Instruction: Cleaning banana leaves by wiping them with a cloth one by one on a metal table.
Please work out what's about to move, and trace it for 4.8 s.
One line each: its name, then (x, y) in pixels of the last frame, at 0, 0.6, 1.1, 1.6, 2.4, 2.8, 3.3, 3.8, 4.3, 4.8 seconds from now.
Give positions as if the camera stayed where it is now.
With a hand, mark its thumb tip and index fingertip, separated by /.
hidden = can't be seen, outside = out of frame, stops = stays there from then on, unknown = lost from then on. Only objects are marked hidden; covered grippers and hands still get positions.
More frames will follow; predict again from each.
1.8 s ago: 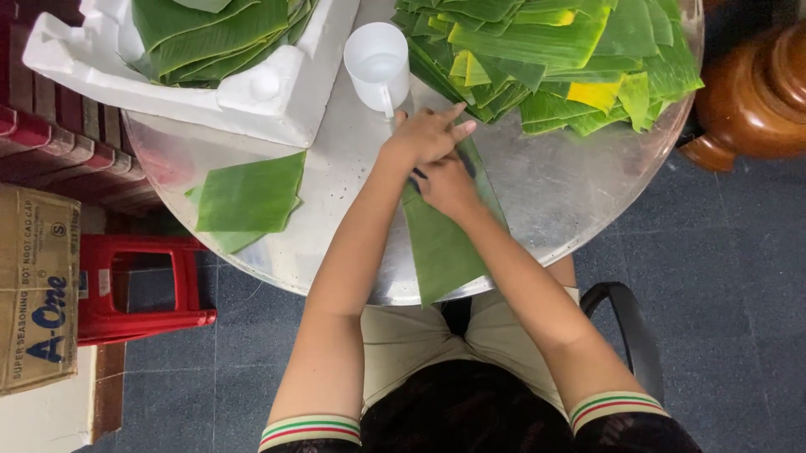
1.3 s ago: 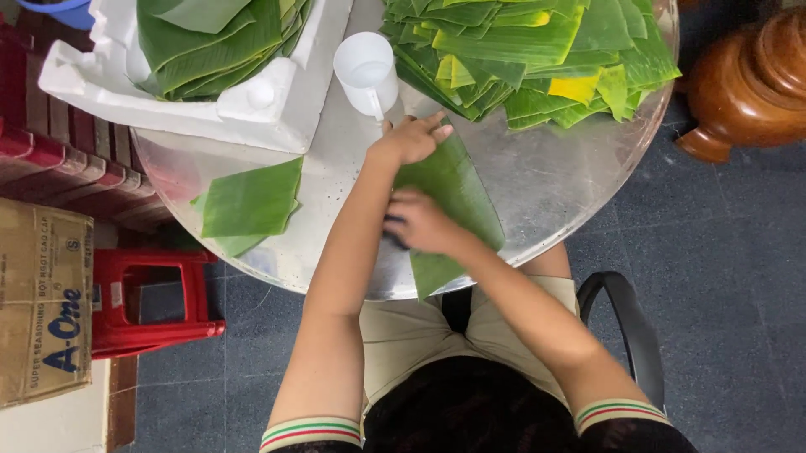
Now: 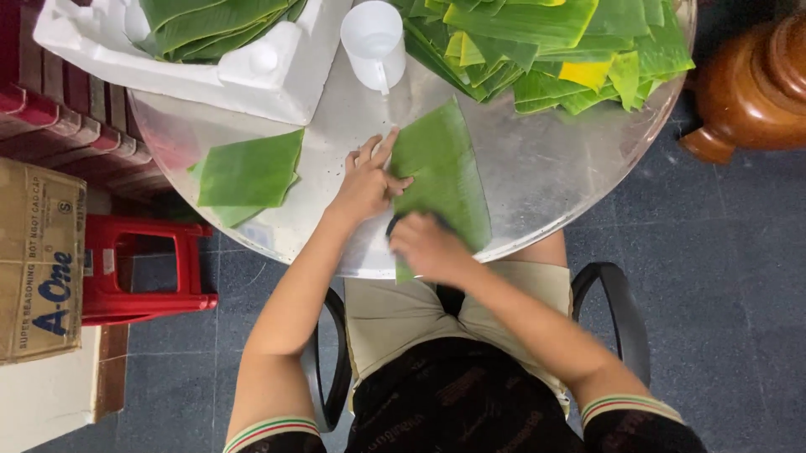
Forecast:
dark blue cloth: (413, 228) (413, 205) (414, 206) (530, 163) (540, 168) (540, 164) (547, 164) (543, 168) (547, 167) (575, 180)
split banana leaf piece: (438, 186) (436, 179) (435, 177) (432, 183) outside outside outside stops
yellow-edged banana leaf piece: (523, 20) (523, 20) (523, 20) (523, 20) (523, 20) (523, 20) (523, 20) (530, 21) (522, 23) (466, 166)
left hand: (396, 195)/(411, 187) (391, 205)/(404, 175) (397, 207)/(404, 175) (422, 226)/(420, 206) (196, 26)/(192, 12) outside/(143, 13) (488, 55)/(482, 35) (498, 41)/(500, 32) (493, 46)/(494, 41) (420, 228)/(424, 222)
right hand: (406, 250)/(397, 251) (416, 208)/(406, 200) (419, 196)/(412, 191) (526, 167)/(525, 152) (540, 164)/(543, 154) (539, 166)/(541, 152) (539, 167)/(543, 154) (536, 173)/(539, 155) (539, 171)/(542, 156) (593, 168)/(590, 158)

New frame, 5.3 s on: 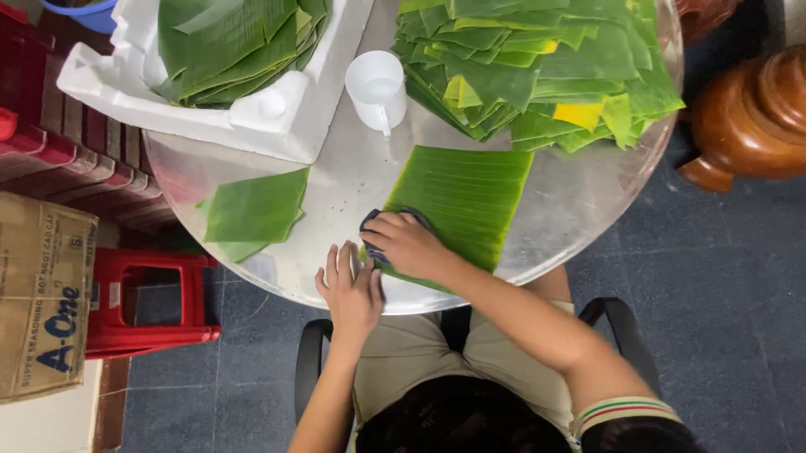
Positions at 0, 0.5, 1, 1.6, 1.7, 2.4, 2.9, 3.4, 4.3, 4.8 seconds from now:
dark blue cloth: (390, 232) (411, 157) (430, 239) (387, 235) (428, 197) (474, 190) (498, 337) (586, 327) (361, 235) (450, 271)
yellow-edged banana leaf piece: (453, 211) (449, 223) (450, 213) (441, 218) (437, 220) (434, 222) (444, 228) (471, 223) (420, 210) (414, 214)
left hand: (377, 271)/(372, 262) (374, 273)/(366, 257) (366, 273)/(363, 261) (379, 272)/(351, 250) (377, 273)/(351, 250) (377, 272)/(350, 253) (354, 239)/(362, 232) (379, 265)/(384, 255) (319, 265)/(315, 253) (354, 262)/(316, 250)
right hand: (382, 246)/(364, 236) (408, 171)/(403, 165) (433, 260)/(414, 235) (394, 244)/(377, 235) (426, 208)/(411, 196) (460, 195)/(457, 181) (496, 336)/(484, 323) (603, 314)/(599, 296) (348, 260)/(330, 260) (447, 276)/(429, 271)

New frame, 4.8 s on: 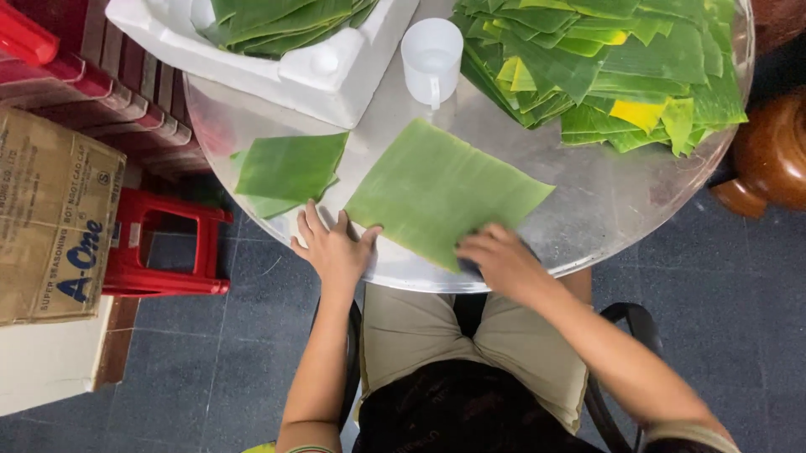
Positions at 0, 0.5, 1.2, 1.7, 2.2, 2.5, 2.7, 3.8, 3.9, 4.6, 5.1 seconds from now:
dark blue cloth: (476, 255) (374, 185) (423, 136) (466, 155) (479, 167) (478, 185) (481, 190) (563, 196) (569, 197) stops
yellow-edged banana leaf piece: (448, 193) (432, 184) (429, 190) (441, 196) (442, 196) (443, 193) (444, 192) (451, 201) (457, 199) outside outside
left hand: (380, 233)/(344, 216) (376, 236)/(344, 219) (378, 237)/(345, 218) (379, 235)/(346, 216) (378, 232)/(343, 217) (379, 232)/(344, 216) (380, 232)/(345, 216) (359, 200)/(357, 199) (360, 185)/(361, 185) outside/(191, 7) (569, 76)/(554, 56)
right hand: (472, 260)/(455, 252) (380, 213)/(360, 184) (422, 151)/(405, 130) (447, 172)/(439, 158) (467, 184)/(454, 169) (476, 190)/(462, 184) (470, 203)/(462, 186) (562, 205)/(560, 183) (566, 204)/(565, 184) stops

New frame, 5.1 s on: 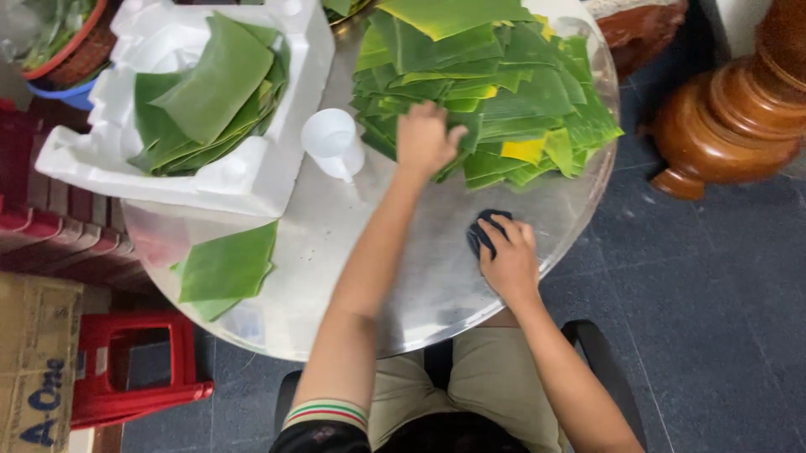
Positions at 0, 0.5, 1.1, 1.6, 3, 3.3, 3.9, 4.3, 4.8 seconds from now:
dark blue cloth: (489, 232) (487, 232) (519, 250) (343, 295) (453, 216) (492, 234) (491, 237) (506, 231) (371, 262)
dark green ribbed banana leaf piece: (447, 128) (437, 136) (428, 207) (400, 247) (393, 248) (407, 252) (415, 242) (420, 264) (413, 255)
left hand: (459, 130)/(442, 116) (453, 143)/(454, 139) (396, 283)/(399, 280) (357, 343)/(345, 332) (353, 333)/(346, 323) (370, 256)/(361, 248) (389, 209)/(386, 199) (416, 296)/(416, 298) (370, 307)/(354, 290)
right hand: (487, 241)/(481, 223) (486, 240)/(481, 224) (519, 237)/(518, 226) (345, 307)/(330, 300) (449, 225)/(443, 205) (494, 226)/(492, 213) (491, 233)/(491, 221) (503, 229)/(503, 219) (371, 266)/(361, 261)

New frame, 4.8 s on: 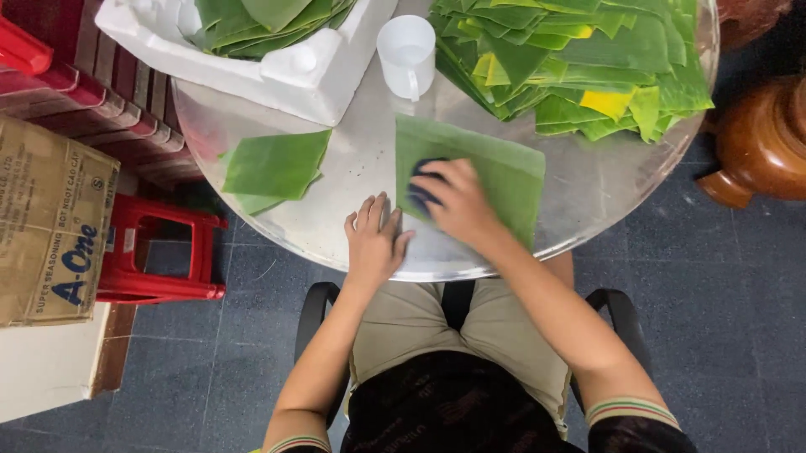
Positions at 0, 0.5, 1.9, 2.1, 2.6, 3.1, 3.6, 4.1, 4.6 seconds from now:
dark blue cloth: (427, 185) (435, 202) (385, 162) (379, 134) (379, 172) (384, 194) (405, 169) (428, 132) (439, 244)
dark green ribbed banana leaf piece: (476, 182) (473, 181) (425, 177) (424, 177) (425, 174) (424, 175) (426, 183) (425, 176) (430, 168)
left hand: (410, 233)/(398, 213) (402, 224)/(398, 212) (402, 239)/(398, 221) (402, 240)/(397, 221) (401, 242)/(396, 223) (397, 241)/(394, 222) (396, 238)/(393, 220) (389, 229)/(387, 214) (395, 217)/(371, 197)
right hand: (425, 190)/(417, 181) (436, 219)/(423, 213) (387, 163)/(378, 154) (381, 131)/(377, 127) (381, 180)/(372, 173) (384, 200)/(374, 193) (408, 176)/(403, 173) (427, 146)/(421, 133) (433, 259)/(427, 250)

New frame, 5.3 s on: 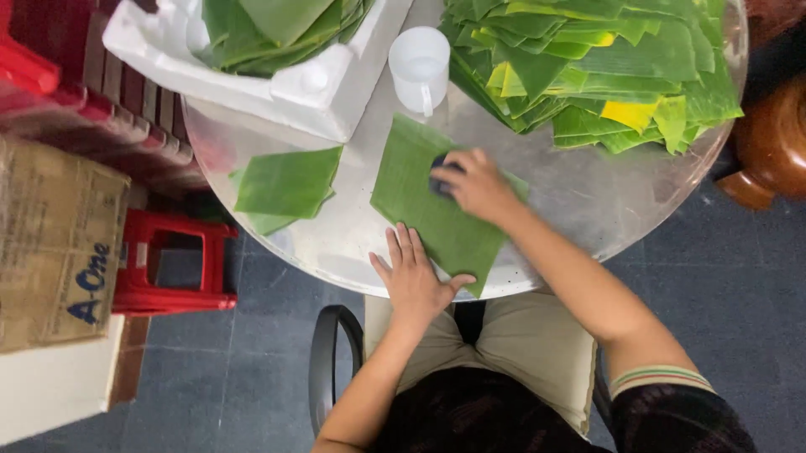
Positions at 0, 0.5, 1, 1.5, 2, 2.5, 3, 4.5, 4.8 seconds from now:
dark blue cloth: (445, 175) (473, 180) (471, 215) (533, 183) (552, 192) (554, 195) (553, 196) (490, 176) (400, 206)
dark green ribbed banana leaf piece: (443, 205) (436, 199) (439, 196) (441, 194) (452, 130) outside outside stops
small dark green banana leaf piece: (536, 72) (536, 72) (536, 72) (536, 72) (536, 72) (536, 72) (528, 76) (444, 196) (467, 189)
left hand: (472, 283)/(410, 232) (470, 280)/(409, 228) (473, 287)/(409, 227) (480, 295)/(469, 270) (363, 88)/(374, 89) (266, 7)/outside (536, 94)/(537, 89) (383, 255)/(382, 246) (383, 257)/(384, 250)
right hand: (450, 186)/(433, 172) (475, 200)/(460, 178) (477, 230)/(459, 213) (526, 188)/(523, 171) (546, 200)/(547, 183) (548, 202)/(545, 183) (550, 208)/(546, 188) (492, 196)/(483, 170) (412, 218)/(395, 209)

